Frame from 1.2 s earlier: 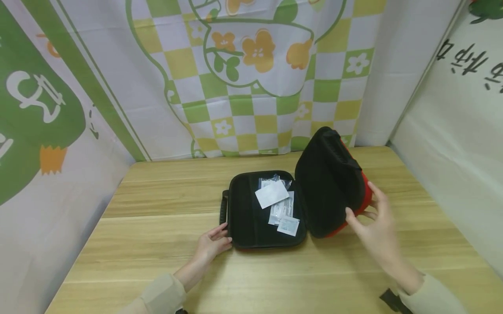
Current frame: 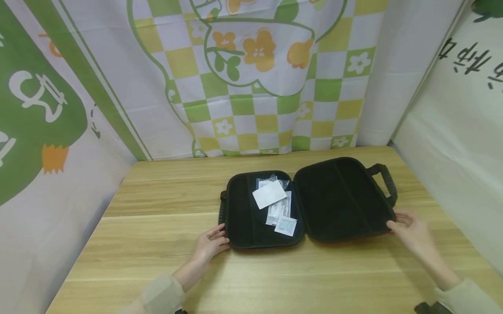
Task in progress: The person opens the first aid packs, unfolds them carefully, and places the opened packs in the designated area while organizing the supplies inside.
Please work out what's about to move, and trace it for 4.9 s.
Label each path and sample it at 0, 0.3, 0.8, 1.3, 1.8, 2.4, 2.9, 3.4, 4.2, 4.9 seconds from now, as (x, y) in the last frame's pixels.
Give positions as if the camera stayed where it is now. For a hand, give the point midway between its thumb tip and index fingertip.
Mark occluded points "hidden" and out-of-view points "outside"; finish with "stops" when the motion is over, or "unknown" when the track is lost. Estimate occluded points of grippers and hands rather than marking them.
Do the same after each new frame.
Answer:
red first aid case with black lining: (303, 206) (297, 209) (285, 214) (278, 219) stops
white rectangular bandage packet: (269, 194) (269, 194) (269, 194) (269, 194) (269, 194) (269, 194) (269, 194) (269, 194) (245, 203) (245, 204)
left hand: (229, 232) (223, 233) (210, 236) (201, 238) (198, 239) (199, 229) (201, 222) stops
right hand: (392, 216) (386, 225) (373, 237) (365, 246) (365, 241) (345, 216) (304, 208) (274, 203) (256, 206) (254, 206)

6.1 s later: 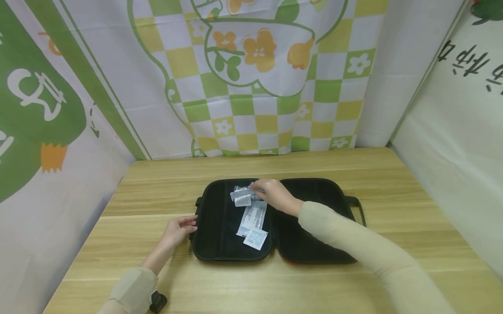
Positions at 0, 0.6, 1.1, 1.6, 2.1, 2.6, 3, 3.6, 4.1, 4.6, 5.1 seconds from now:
white rectangular bandage packet: (244, 193) (261, 185) (280, 179) (301, 175) (320, 178) (332, 184) (334, 189) (334, 194) (334, 195) (325, 195) (321, 197)
right hand: (256, 190) (273, 182) (293, 176) (313, 173) (334, 176) (345, 184) (348, 188) (348, 193) (346, 194) (337, 195) (333, 196)

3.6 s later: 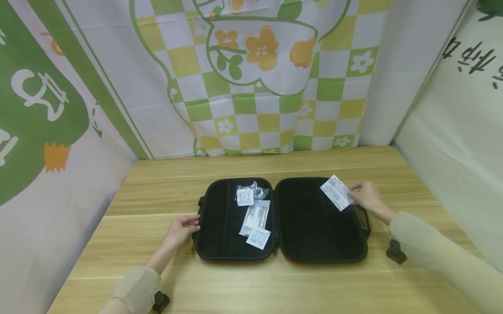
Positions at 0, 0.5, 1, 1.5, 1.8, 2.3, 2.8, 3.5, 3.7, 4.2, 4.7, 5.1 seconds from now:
white rectangular bandage packet: (337, 193) (336, 194) (328, 195) (324, 196) (322, 195) (314, 195) (310, 198) stops
right hand: (351, 192) (349, 194) (339, 194) (336, 195) (335, 197) (328, 195) (326, 197) (325, 197) (325, 198) (325, 198) (327, 189) (315, 184)

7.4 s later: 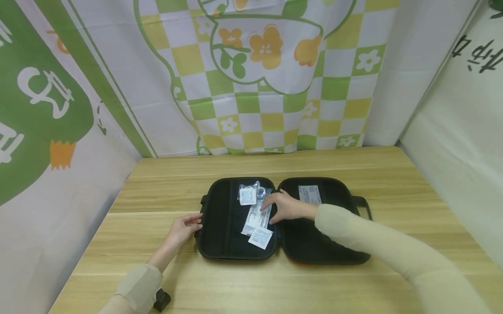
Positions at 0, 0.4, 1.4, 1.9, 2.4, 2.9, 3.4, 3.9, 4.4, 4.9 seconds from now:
teal and white dressing packet: (257, 217) (257, 217) (253, 217) (250, 214) (248, 219) (250, 217) (258, 207) (277, 198) (296, 197) (319, 200)
small square wipe sachet: (261, 237) (261, 237) (257, 234) (252, 227) (241, 224) (244, 221) (242, 232) stops
right hand: (269, 216) (268, 219) (265, 220) (262, 215) (259, 215) (262, 209) (268, 201) (284, 193) (306, 191) (329, 193)

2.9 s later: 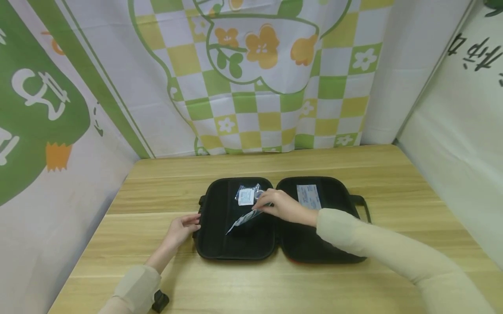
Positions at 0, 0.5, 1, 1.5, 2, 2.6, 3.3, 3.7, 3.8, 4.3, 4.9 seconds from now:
teal and white dressing packet: (248, 217) (256, 206) (274, 198) (294, 196) (316, 200) (338, 206) (351, 215) (351, 220) (350, 221) (348, 226) (340, 231)
small square wipe sachet: (242, 221) (240, 232) stops
right hand: (259, 209) (266, 201) (281, 192) (303, 190) (326, 192) (347, 199) (360, 208) (360, 213) (359, 214) (357, 219) (350, 225)

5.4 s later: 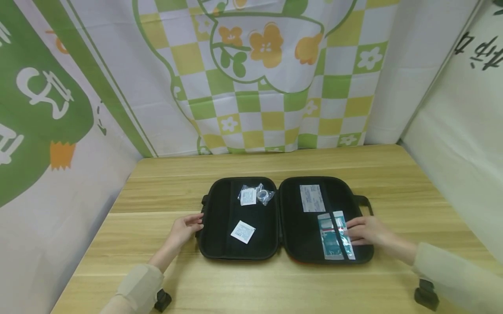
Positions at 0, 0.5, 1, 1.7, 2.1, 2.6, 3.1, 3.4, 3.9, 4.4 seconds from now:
teal and white dressing packet: (336, 235) (329, 237) (324, 237) (320, 238) stops
right hand: (346, 231) (344, 232) (341, 232) (335, 233) (336, 233) (343, 229) (347, 218) (353, 215) (359, 215) (362, 217)

